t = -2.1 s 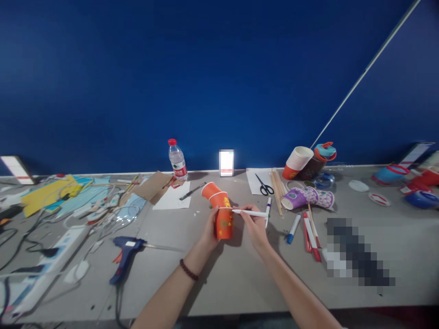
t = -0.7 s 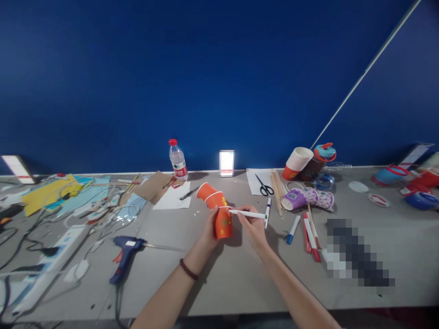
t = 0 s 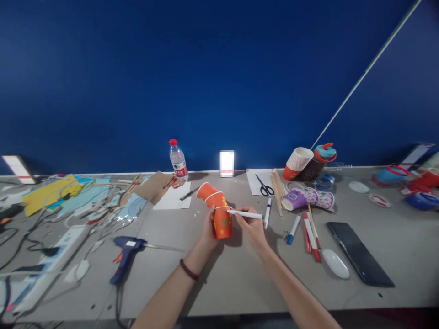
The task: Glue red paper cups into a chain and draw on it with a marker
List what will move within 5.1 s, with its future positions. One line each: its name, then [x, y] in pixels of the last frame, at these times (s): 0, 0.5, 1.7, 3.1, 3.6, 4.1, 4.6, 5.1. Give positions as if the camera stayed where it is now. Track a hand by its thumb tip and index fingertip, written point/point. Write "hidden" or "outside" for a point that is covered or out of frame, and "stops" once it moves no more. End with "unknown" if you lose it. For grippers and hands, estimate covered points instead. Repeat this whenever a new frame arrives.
white marker: [245, 214] [245, 214] [253, 209] [255, 207] [251, 209] [249, 211] stops
left hand: [217, 205]/[228, 208] [217, 205]/[226, 207] [210, 202]/[217, 202] [221, 209]/[225, 205] [221, 208]/[224, 204] [220, 207]/[222, 203] [217, 205]/[227, 206] [214, 203]/[226, 207]
right hand: [236, 213]/[237, 212] [236, 213]/[236, 212] [246, 207]/[248, 207] [249, 205]/[249, 207] [244, 207]/[244, 208] [241, 209]/[242, 210] [239, 211]/[240, 210] [238, 212]/[239, 211]

